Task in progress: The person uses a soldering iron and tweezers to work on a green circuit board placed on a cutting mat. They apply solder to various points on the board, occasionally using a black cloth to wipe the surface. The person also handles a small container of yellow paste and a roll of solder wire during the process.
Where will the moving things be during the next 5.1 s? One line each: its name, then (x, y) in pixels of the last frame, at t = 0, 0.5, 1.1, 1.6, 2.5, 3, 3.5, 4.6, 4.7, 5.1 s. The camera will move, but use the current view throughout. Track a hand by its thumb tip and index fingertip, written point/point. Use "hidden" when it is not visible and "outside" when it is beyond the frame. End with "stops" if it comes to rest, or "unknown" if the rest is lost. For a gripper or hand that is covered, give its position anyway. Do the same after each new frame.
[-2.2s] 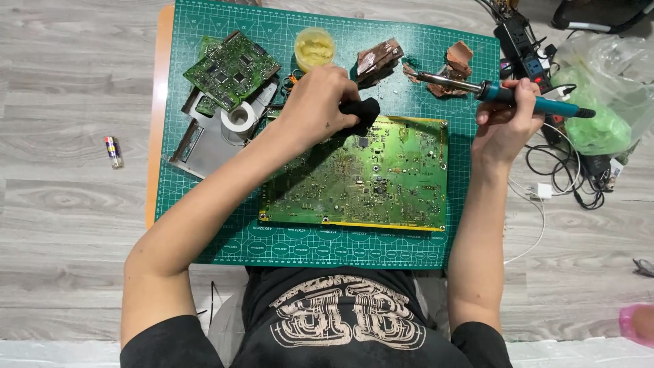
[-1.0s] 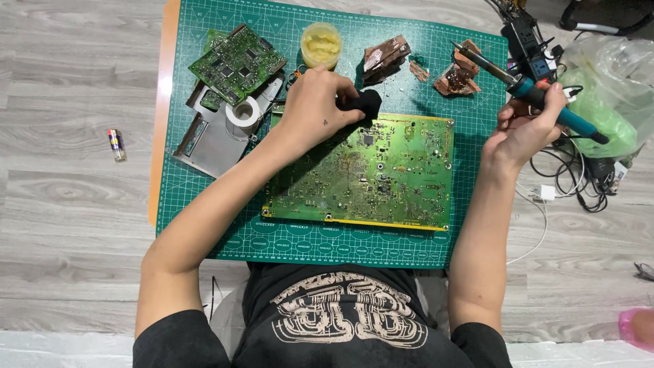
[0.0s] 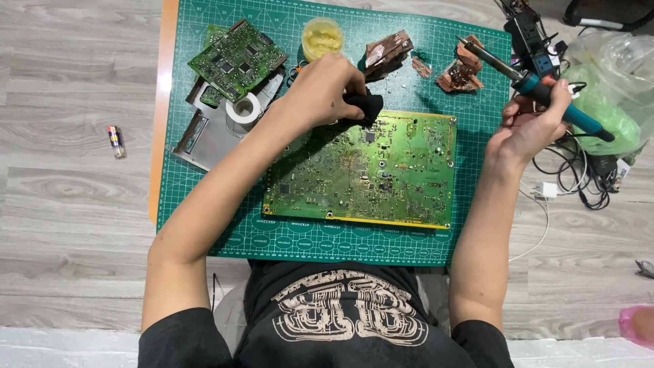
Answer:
teal soldering iron: (533, 88) (532, 89) (528, 89) (528, 89) (518, 102) (517, 104) (519, 102) (539, 102) (543, 103) (554, 99)
black cloth: (365, 107) (365, 107) (364, 102) (334, 70) (265, 164) (264, 158) (277, 161) (421, 144) (421, 145) (426, 153)
left hand: (361, 118)/(359, 99) (362, 114)/(359, 96) (363, 110)/(359, 96) (333, 78)/(331, 60) (272, 151)/(273, 150) (287, 111)/(292, 103) (278, 152)/(261, 148) (410, 125)/(416, 131) (395, 124)/(415, 129) (410, 141)/(420, 145)
right hand: (564, 84)/(541, 87) (561, 83)/(540, 88) (555, 82)/(536, 86) (557, 81)/(535, 87) (554, 88)/(526, 99) (554, 88)/(525, 101) (556, 86)/(530, 98) (576, 91)/(550, 99) (578, 93)/(553, 100) (586, 98)/(566, 99)

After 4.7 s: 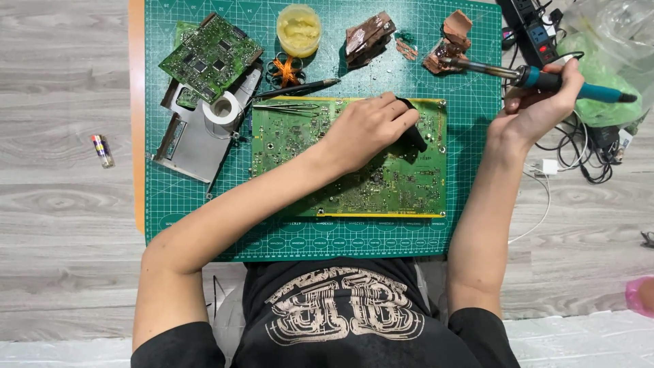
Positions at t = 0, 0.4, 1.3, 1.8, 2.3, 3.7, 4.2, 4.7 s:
teal soldering iron: (536, 79) (549, 73) (550, 75) (549, 75) (552, 75) (497, 89) stops
black cloth: (410, 133) (415, 141) (420, 139) (387, 155) (407, 117) (236, 150) (242, 148) (242, 147)
left hand: (381, 113)/(402, 117) (399, 129)/(409, 133) (387, 129)/(433, 116) (354, 138)/(398, 131) (371, 123)/(419, 114) (219, 140)/(240, 140) (228, 137)/(245, 135) (229, 137)/(248, 133)
right hand: (574, 65)/(547, 75) (582, 70)/(561, 73) (582, 72)/(561, 75) (585, 71)/(560, 75) (586, 73)/(561, 76) (518, 58)/(509, 77) (521, 60)/(512, 77) (520, 61)/(518, 76)

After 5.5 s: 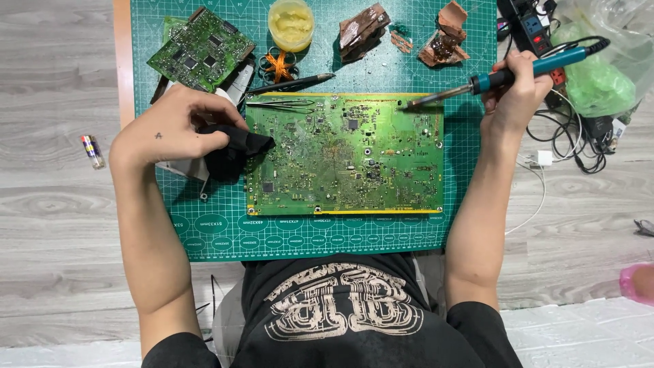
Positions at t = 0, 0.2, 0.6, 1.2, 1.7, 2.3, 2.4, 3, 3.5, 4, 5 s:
teal soldering iron: (493, 81) (495, 81) (503, 76) (506, 78) (507, 77) (508, 77) (508, 78) (510, 78) (505, 80) (494, 80) (494, 80)
black cloth: (238, 149) (229, 159) (227, 136) stops
curved metal tweezers: (281, 104) (281, 104) (283, 103) (266, 8) (275, 5) (286, 5) (288, 6) (339, 67) (373, 104) stops
left hand: (219, 137)/(242, 136) (211, 143)/(227, 140) (276, 113)/(277, 96) (258, 11)/(254, 11) (261, 12)/(258, 5) (270, 15)/(270, 6) (273, 16)/(272, 8) (328, 66)/(331, 70) (366, 104)/(364, 101) stops
right hand: (514, 52)/(511, 70) (517, 53)/(512, 68) (529, 50)/(514, 70) (535, 50)/(520, 70) (537, 49)/(526, 61) (538, 49)/(529, 58) (538, 50)/(527, 60) (537, 51)/(525, 67) (531, 52)/(514, 71) (520, 51)/(511, 68) (517, 52)/(512, 70)

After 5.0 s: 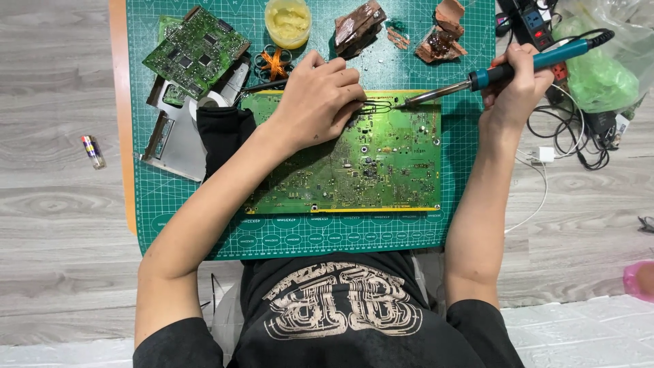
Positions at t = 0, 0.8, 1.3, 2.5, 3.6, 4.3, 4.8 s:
curved metal tweezers: (368, 102) (359, 93) (339, 115) (311, 91) (315, 97) stops
left hand: (362, 103)/(356, 98) (352, 94)/(348, 91) (335, 120)/(332, 111) (305, 100)/(304, 93) (312, 103)/(308, 96) (316, 106)/(313, 101) (315, 107)/(314, 101)

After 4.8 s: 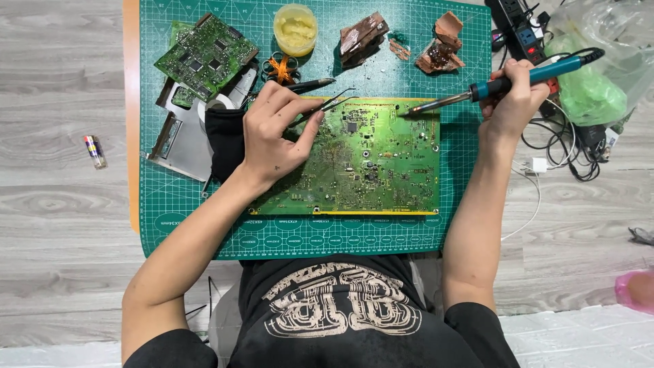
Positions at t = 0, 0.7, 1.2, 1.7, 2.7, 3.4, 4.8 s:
right hand: (510, 61)/(504, 84) (509, 60)/(507, 75) (512, 60)/(508, 78) (506, 61)/(502, 76) (498, 60)/(489, 77) stops

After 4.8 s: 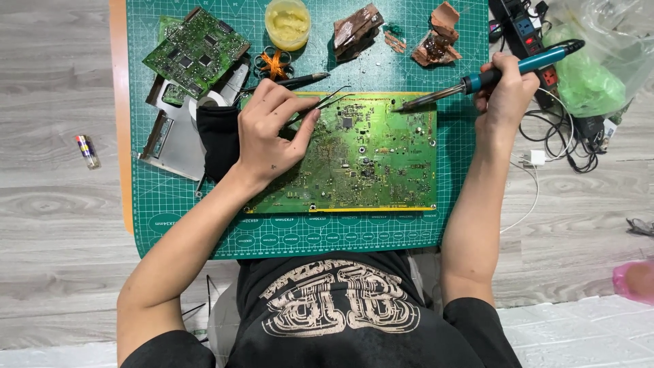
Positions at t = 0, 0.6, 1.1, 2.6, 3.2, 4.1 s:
curved metal tweezers: (321, 101) (321, 100) (310, 90) (315, 95) (314, 98) (304, 99)
left hand: (318, 107)/(315, 102) (317, 107)/(315, 102) (307, 98)/(305, 90) (311, 101)/(308, 95) stops
right hand: (497, 55)/(490, 68) (497, 56)/(493, 67) (498, 52)/(486, 70) (504, 58)/(497, 71) (513, 57)/(513, 69) (503, 51)/(495, 66)

